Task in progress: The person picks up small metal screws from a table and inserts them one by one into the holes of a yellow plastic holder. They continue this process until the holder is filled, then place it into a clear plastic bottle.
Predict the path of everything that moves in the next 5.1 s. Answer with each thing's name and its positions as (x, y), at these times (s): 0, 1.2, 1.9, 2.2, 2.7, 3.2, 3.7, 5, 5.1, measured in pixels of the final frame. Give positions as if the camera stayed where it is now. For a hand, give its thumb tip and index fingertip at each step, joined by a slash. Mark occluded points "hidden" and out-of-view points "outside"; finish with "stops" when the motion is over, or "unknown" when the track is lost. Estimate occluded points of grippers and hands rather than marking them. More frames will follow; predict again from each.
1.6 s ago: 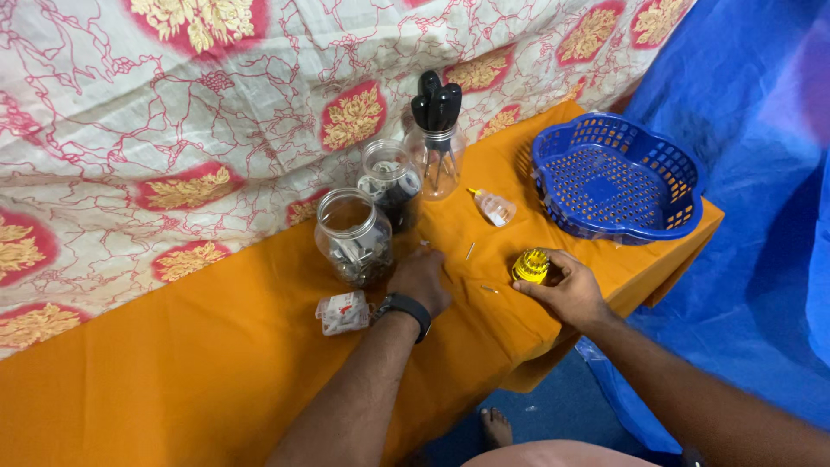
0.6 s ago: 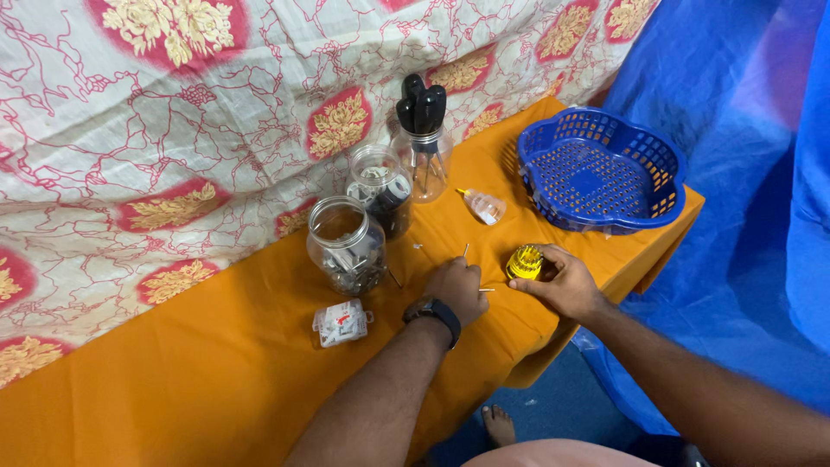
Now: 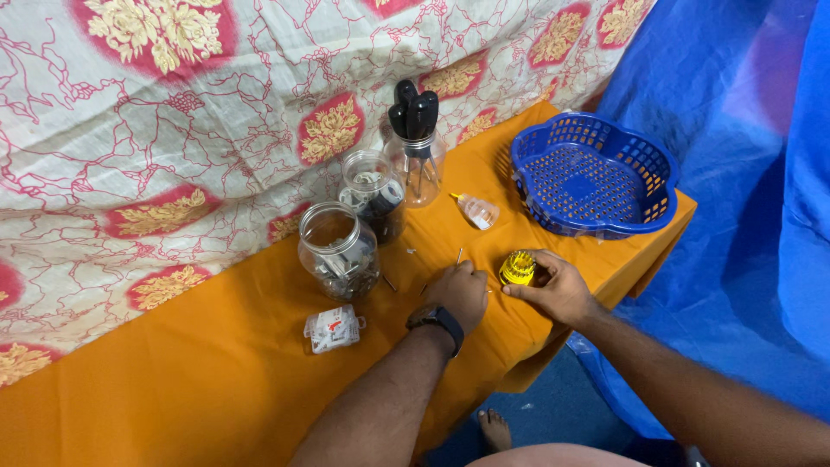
clear plastic cover with yellow loop: (476, 210) (476, 210) (476, 210) (476, 210) (476, 210) (486, 213) (475, 206) (502, 225) (505, 222)
small metal bit: (489, 291) hidden hidden (508, 248) hidden hidden hidden hidden hidden
left hand: (484, 294)/(478, 285) (492, 312)/(486, 290) (486, 289)/(487, 283) (523, 251)/(518, 239) (528, 240)/(522, 231) (493, 234)/(490, 197) (490, 223)/(483, 208) (512, 222)/(498, 206) (513, 220)/(499, 203)

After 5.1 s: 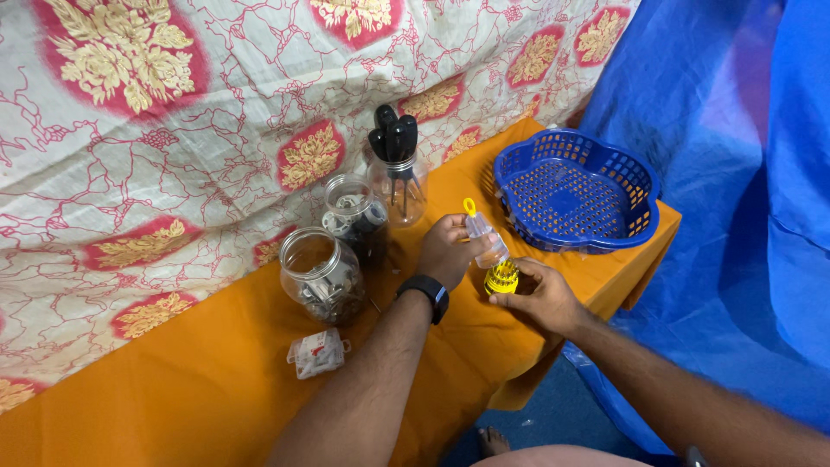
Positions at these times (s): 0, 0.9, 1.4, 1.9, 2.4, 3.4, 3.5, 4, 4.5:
yellow plastic bit holder: (501, 279) (499, 271) (504, 261) (506, 253) (509, 240) (517, 221) (518, 220) (529, 213) (533, 205)
clear plastic cover with yellow loop: (484, 240) (497, 244) (504, 229) (507, 218) (506, 204) (517, 181) (519, 178) (528, 171) (531, 164)
left hand: (490, 238)/(476, 221) (506, 253)/(495, 224) (508, 239)/(500, 204) (511, 230)/(504, 193) (500, 213)/(504, 183) (522, 192)/(521, 175) (524, 186)/(524, 169) (540, 187)/(531, 162) (561, 181)/(540, 164)
right hand: (493, 301)/(493, 277) (492, 294)/(493, 274) (495, 283)/(492, 258) (499, 272)/(496, 256) (503, 258)/(498, 242) (510, 233)/(503, 222) (511, 231)/(505, 220) (521, 223)/(513, 214) (526, 217)/(519, 213)

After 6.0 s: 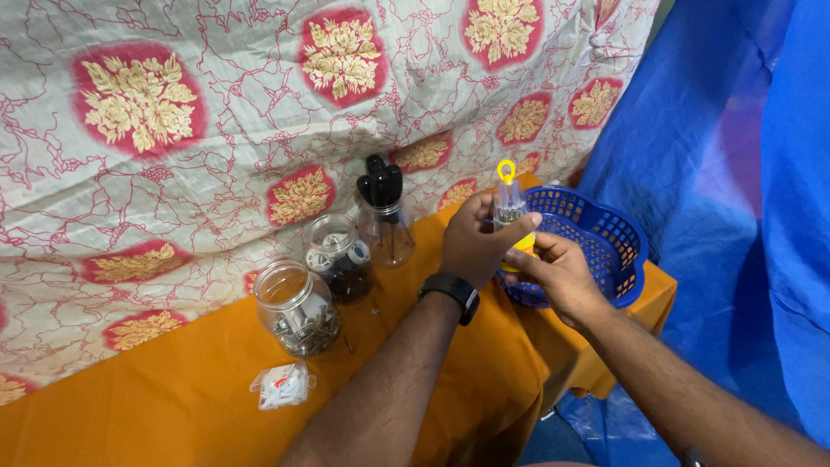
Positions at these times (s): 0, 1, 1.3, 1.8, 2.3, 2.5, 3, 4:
yellow plastic bit holder: (519, 243) (519, 245) (522, 244) (514, 252) (520, 256) (525, 260) (537, 254) (528, 266)
clear plastic cover with yellow loop: (510, 205) (515, 205) (516, 204) (506, 200) (510, 214) (516, 221) (530, 212) (518, 220)
left hand: (526, 223)/(514, 208) (529, 225)/(518, 193) (537, 225)/(526, 216) (522, 217)/(509, 198) (546, 234)/(522, 217) (548, 246)/(534, 228) (564, 236)/(545, 219) (554, 237)/(539, 239)
right hand: (509, 252)/(500, 245) (515, 252)/(499, 245) (519, 251)/(504, 247) (522, 237)/(496, 243) (499, 273)/(498, 265) (510, 286)/(505, 262) (520, 282)/(508, 260) (510, 298)/(496, 274)

